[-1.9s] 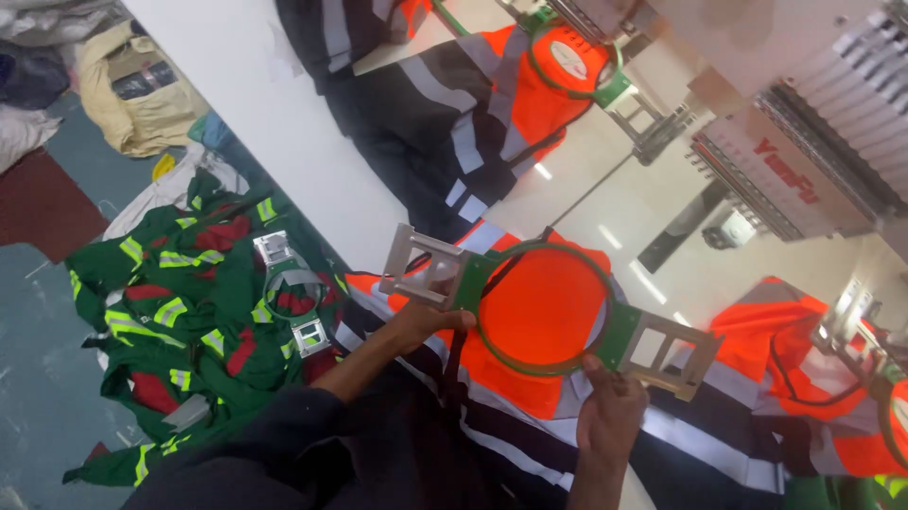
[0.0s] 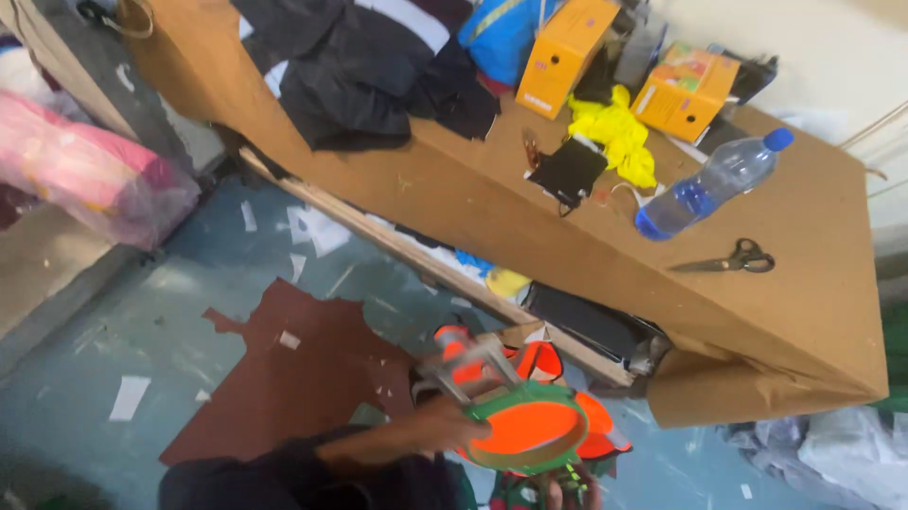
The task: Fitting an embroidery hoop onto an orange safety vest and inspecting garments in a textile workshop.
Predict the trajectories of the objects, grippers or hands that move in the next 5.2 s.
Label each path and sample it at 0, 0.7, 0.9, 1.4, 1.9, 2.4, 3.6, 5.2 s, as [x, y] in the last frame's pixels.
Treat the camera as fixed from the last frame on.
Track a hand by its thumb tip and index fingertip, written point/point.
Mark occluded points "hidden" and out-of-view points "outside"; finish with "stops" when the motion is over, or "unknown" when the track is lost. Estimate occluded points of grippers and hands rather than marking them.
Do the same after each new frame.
orange and navy safety vest: [528, 411] [331, 175] hidden hidden hidden hidden hidden hidden
left hand: [487, 439]/[512, 396] [399, 366]/[412, 346] [360, 375]/[380, 372] [331, 314]/[349, 329] [335, 314]/[355, 324] [372, 468]/[392, 468] outside outside
right hand: [561, 479]/[574, 459] outside outside outside outside outside outside unknown

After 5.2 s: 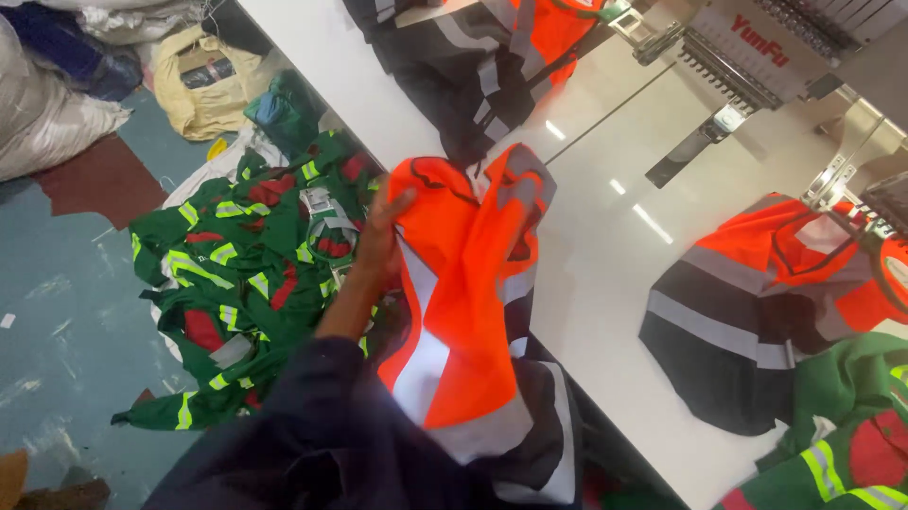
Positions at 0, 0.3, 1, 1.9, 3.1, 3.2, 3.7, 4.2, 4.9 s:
orange safety vest with oval logo: [461, 305] [440, 304] [368, 298] [449, 350] [374, 304] [393, 309] [476, 342] [590, 247] [547, 261]
left hand: [411, 195]/[412, 169] [416, 224]/[407, 189] [238, 263]/[224, 268] [406, 319]/[410, 325] [228, 289]/[229, 255] [240, 278]/[245, 259] [366, 212]/[374, 203] [615, 102]/[626, 78] [504, 245]/[505, 220]

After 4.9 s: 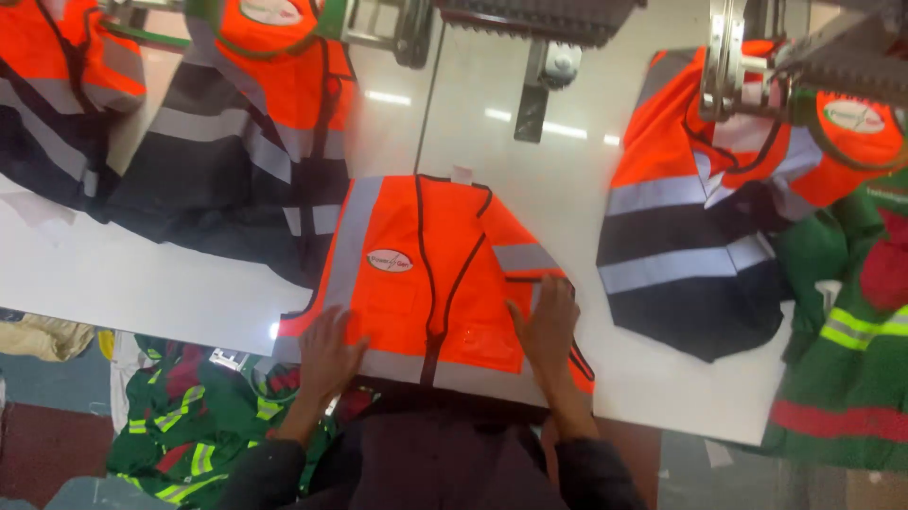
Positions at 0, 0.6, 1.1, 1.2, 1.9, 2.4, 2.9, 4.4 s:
orange safety vest with oval logo: [433, 290] [446, 305] [436, 307] [434, 301] [436, 302] [433, 296] [429, 294] [433, 314]
left hand: [367, 333]/[348, 304] [434, 240]/[428, 211] [518, 229]/[514, 200] [515, 219]/[504, 192] [545, 228]/[550, 225] [541, 232]/[547, 226] [539, 227]/[551, 221] [514, 216]/[517, 205]
right hand: [505, 302]/[538, 277] [590, 243]/[596, 238] [554, 237]/[567, 252] [550, 239]/[562, 243] [565, 236]/[569, 223] [554, 240]/[560, 221] [552, 230]/[557, 224] [549, 230]/[553, 227]

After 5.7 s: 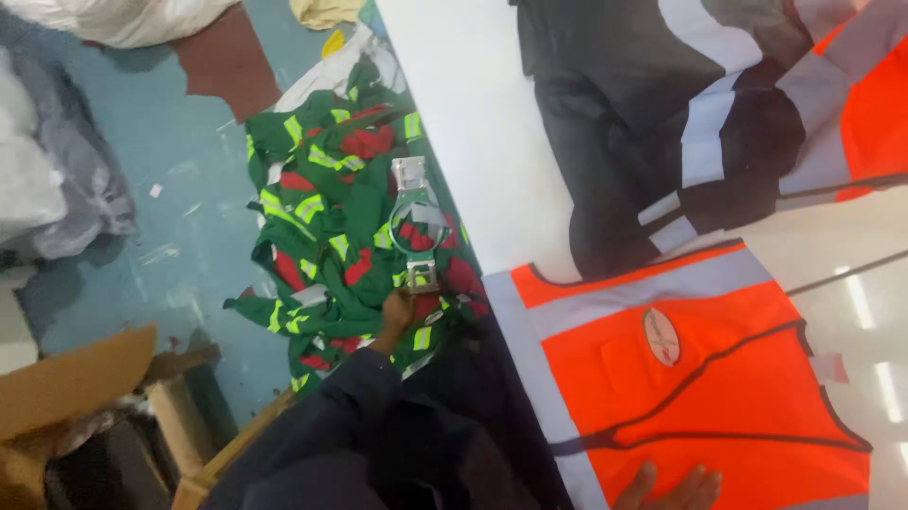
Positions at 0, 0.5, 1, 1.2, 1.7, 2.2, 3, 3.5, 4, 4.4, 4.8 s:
orange safety vest with oval logo: [688, 390] [688, 390] [688, 390] [688, 390] [688, 390] [688, 390] [688, 390] [688, 390] [614, 435] [600, 419] [612, 444]
green embroidery hoop with metal brackets: [416, 227] [413, 171] [348, 196] [379, 260] outside outside outside outside outside stops
white backing paper scrap: [424, 215] [424, 215] [353, 186] [377, 157] [537, 207] [498, 123] hidden hidden hidden hidden hidden
left hand: [418, 289]/[413, 285] [395, 180]/[379, 171] [353, 224]/[347, 214] [362, 248]/[377, 247] [476, 491]/[512, 489] [507, 306]/[519, 305] [728, 339]/[713, 340] [646, 319]/[649, 301] [559, 335]/[569, 326] [516, 349]/[521, 342] [544, 350]/[556, 331]

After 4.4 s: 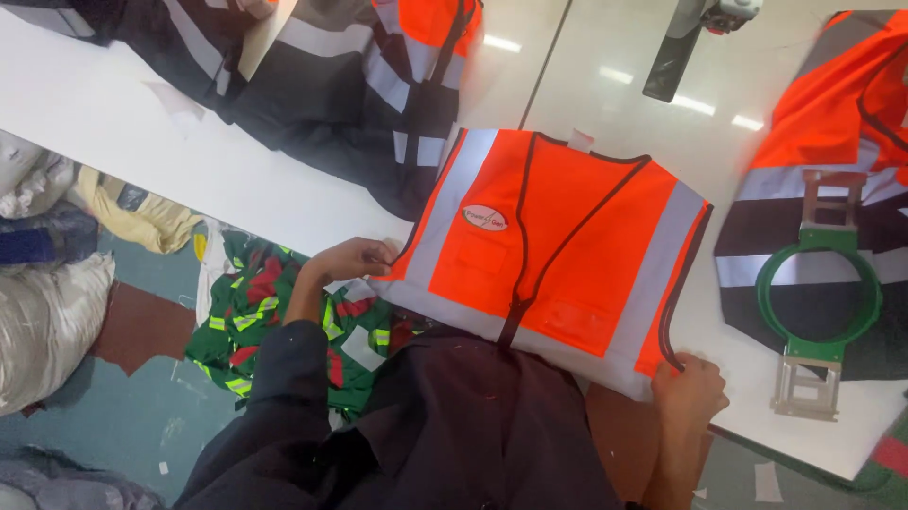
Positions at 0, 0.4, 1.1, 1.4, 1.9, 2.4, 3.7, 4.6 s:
orange safety vest with oval logo: [539, 255] [553, 258] [527, 235] [525, 234] [542, 232] stops
green embroidery hoop with metal brackets: [819, 295] [819, 295] [819, 295] [819, 295] [819, 295] [819, 295] [824, 279] [839, 281]
left hand: [386, 273]/[389, 267] [396, 254]/[396, 237] [427, 263]/[409, 230] [447, 262]/[432, 221] [482, 212]/[477, 165] [527, 292]/[537, 248] [676, 209]/[685, 205] [697, 255]/[689, 244]
right hand: [667, 361]/[681, 355] [705, 368]/[710, 364] [629, 325]/[667, 316] [612, 319]/[657, 309] [602, 279]/[652, 266] [624, 288]/[673, 274] [838, 283]/[832, 282] [807, 294]/[820, 295]

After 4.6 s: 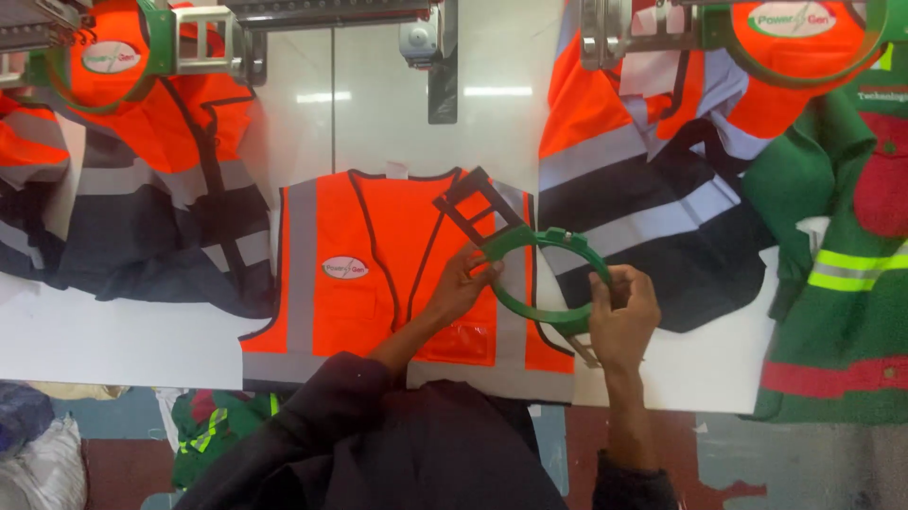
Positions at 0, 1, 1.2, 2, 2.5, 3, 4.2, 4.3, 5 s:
green embroidery hoop with metal brackets: [550, 279] [394, 394] [392, 388] [404, 389] [402, 391] [395, 400] [394, 397] [398, 394] [414, 383]
left hand: [502, 265]/[501, 254] [368, 332]/[377, 323] [365, 330]/[375, 318] [370, 334]/[377, 311] [376, 336]/[387, 314] [380, 341]/[394, 316] [374, 336]/[383, 301] [375, 336]/[385, 306] [381, 332]/[392, 312]
right hand: [594, 275]/[606, 272] [495, 345]/[492, 341] [480, 344]/[478, 331] [482, 360]/[487, 345] [486, 362]/[490, 350] [496, 365]/[493, 345] [488, 372]/[485, 348] [498, 362]/[485, 347] [491, 351]/[495, 342]

